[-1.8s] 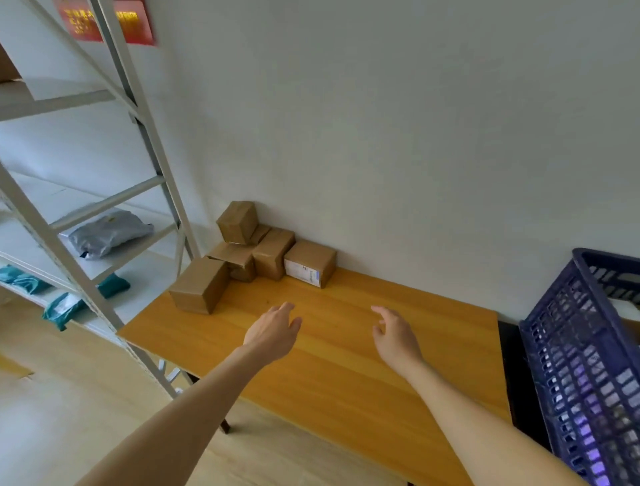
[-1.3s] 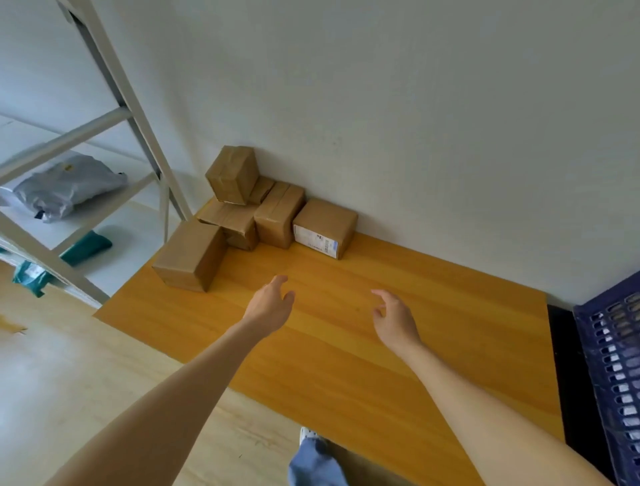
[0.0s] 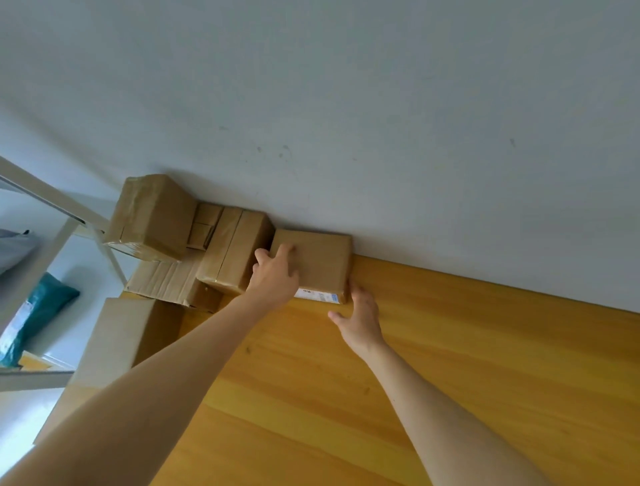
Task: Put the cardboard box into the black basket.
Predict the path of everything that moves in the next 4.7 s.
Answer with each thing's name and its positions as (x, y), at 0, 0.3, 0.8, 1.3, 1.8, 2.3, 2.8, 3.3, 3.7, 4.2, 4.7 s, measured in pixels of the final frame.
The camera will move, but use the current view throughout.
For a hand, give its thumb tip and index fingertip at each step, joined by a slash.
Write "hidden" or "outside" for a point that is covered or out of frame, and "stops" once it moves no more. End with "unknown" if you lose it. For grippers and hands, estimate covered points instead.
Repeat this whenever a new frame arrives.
small cardboard box with white label: (312, 266) (322, 268) (321, 306) (210, 392) outside hidden hidden hidden hidden hidden hidden
left hand: (293, 270)/(291, 245) (300, 270)/(296, 247) (302, 329)/(288, 273) (146, 434)/(168, 344) outside unknown
right hand: (330, 308)/(349, 277) (332, 304)/(364, 265) (321, 321)/(394, 275) (185, 446)/(249, 382) outside unknown

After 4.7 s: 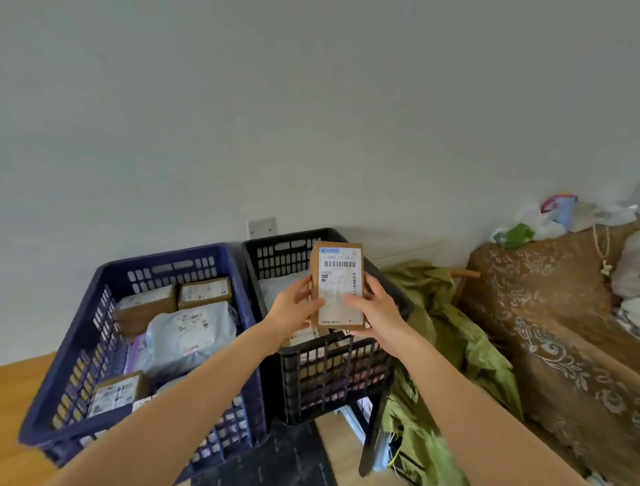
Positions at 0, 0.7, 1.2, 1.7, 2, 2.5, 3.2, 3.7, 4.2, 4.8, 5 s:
small cardboard box with white label: (339, 286) (307, 240) (296, 241) (297, 259) (295, 268) (294, 285) stops
left hand: (322, 299)/(312, 271) (297, 244)/(277, 220) (277, 243)/(270, 243) (279, 262)/(270, 246) (288, 275)/(275, 261) (299, 290)/(290, 276) (309, 290)/(300, 276) (308, 292)/(299, 281) (303, 282)/(291, 271) (216, 272)/(198, 259) (147, 297)/(123, 282)
right hand: (343, 295)/(354, 270) (316, 251)/(318, 230) (307, 246)/(306, 232) (296, 255)/(291, 252) (295, 263)/(290, 261) (299, 277)/(293, 275) (316, 285)/(311, 272) (315, 289)/(311, 276) (317, 276)/(311, 267) (238, 268)/(228, 258) (181, 286)/(170, 275)

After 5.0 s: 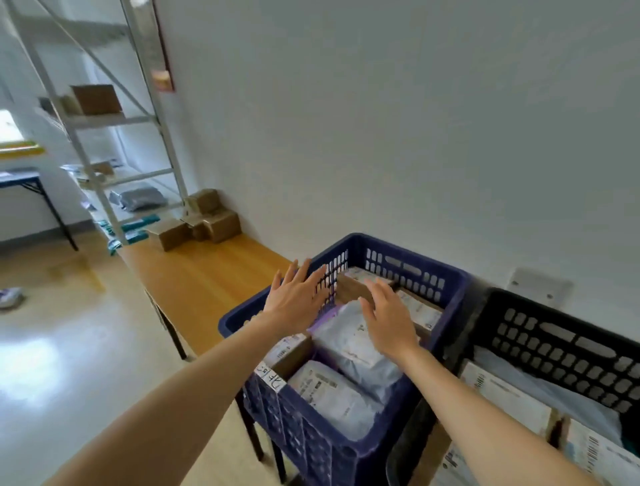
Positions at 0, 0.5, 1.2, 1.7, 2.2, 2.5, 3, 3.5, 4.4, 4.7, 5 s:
wide cardboard box with white label: (168, 234) (168, 234) (168, 234) (168, 234) (168, 234) (168, 234) (170, 232) (169, 225) (156, 208) (154, 202) (151, 198)
left hand: (327, 285)/(324, 260) (162, 249)/(163, 231) (132, 233)/(133, 222) (135, 226)/(134, 219) (143, 217)/(145, 218) (150, 224)/(154, 228) (156, 230)/(162, 237) (157, 219)/(165, 228) (145, 198)/(157, 205) (143, 193)/(155, 204) (139, 195)/(150, 197)
right hand: (361, 295)/(366, 277) (217, 251)/(232, 242) (173, 231)/(183, 228) (166, 228)/(174, 228) (165, 225)/(174, 227) (167, 226)/(178, 226) (165, 230)/(178, 225) (166, 223)/(179, 225) (149, 199)/(162, 208) (152, 197)/(159, 199) (149, 194)/(160, 191)

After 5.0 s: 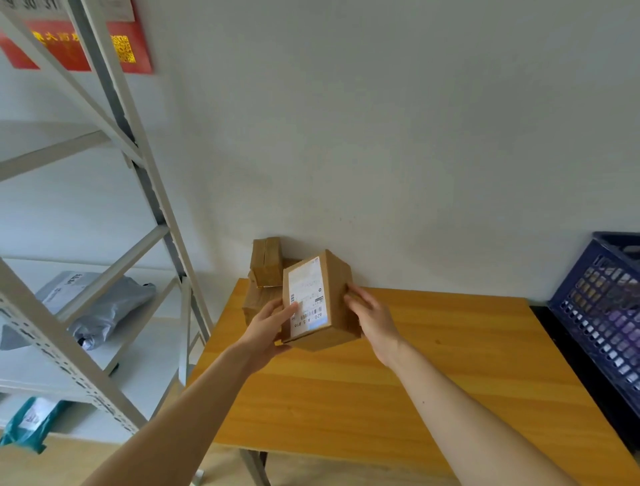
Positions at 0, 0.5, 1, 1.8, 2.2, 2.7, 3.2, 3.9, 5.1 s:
wide cardboard box with white label: (320, 301) (317, 305) (310, 338) (332, 299) (335, 307) (430, 339) outside outside outside
left hand: (299, 307)/(295, 300) (304, 316)/(290, 297) (303, 358)/(317, 288) (309, 307)/(307, 286) (310, 315)/(308, 290) (402, 338)/(400, 313) (625, 373)/(603, 340) outside outside
right hand: (344, 295)/(343, 280) (324, 310)/(355, 295) (316, 358)/(313, 296) (348, 302)/(359, 280) (354, 307)/(359, 288) (448, 356)/(467, 327) outside outside outside

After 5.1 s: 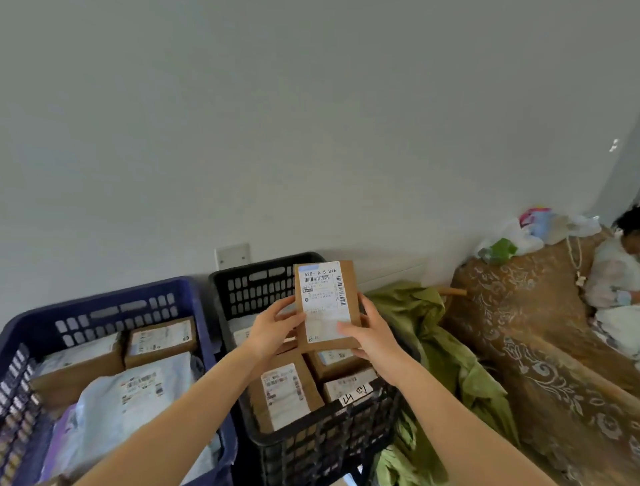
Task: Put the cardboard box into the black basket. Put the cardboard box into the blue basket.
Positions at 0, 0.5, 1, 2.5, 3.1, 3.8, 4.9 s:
wide cardboard box with white label: (327, 306) (327, 269) (302, 267) (303, 291) (322, 291) hidden hidden
left hand: (305, 315)/(298, 297) (306, 268)/(291, 256) (281, 277)/(273, 274) (287, 307)/(282, 304) (244, 347)/(239, 331) outside unknown
right hand: (337, 324)/(350, 293) (338, 283)/(344, 257) (316, 263)/(321, 245) (304, 293)/(306, 280) (277, 312)/(272, 293) outside outside

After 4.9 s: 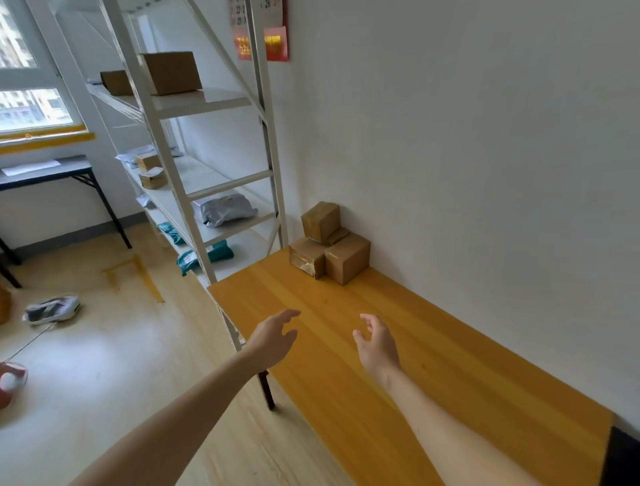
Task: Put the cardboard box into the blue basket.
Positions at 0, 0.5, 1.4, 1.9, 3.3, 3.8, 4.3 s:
narrow taped cardboard box with white label: (347, 259) (347, 259) (349, 254) (358, 257) (342, 262) (313, 241) (290, 243)
left hand: (294, 324)/(299, 306) (305, 266)/(311, 259) (329, 252)/(332, 246) (335, 254)/(344, 253) (316, 250)/(326, 258) (291, 241)/(299, 226) (261, 243)/(272, 223)
right hand: (357, 327)/(360, 314) (350, 280)/(355, 274) (351, 255)/(363, 253) (356, 255)/(373, 259) (353, 270)/(368, 258) (300, 245)/(319, 234) (275, 255)/(305, 237)

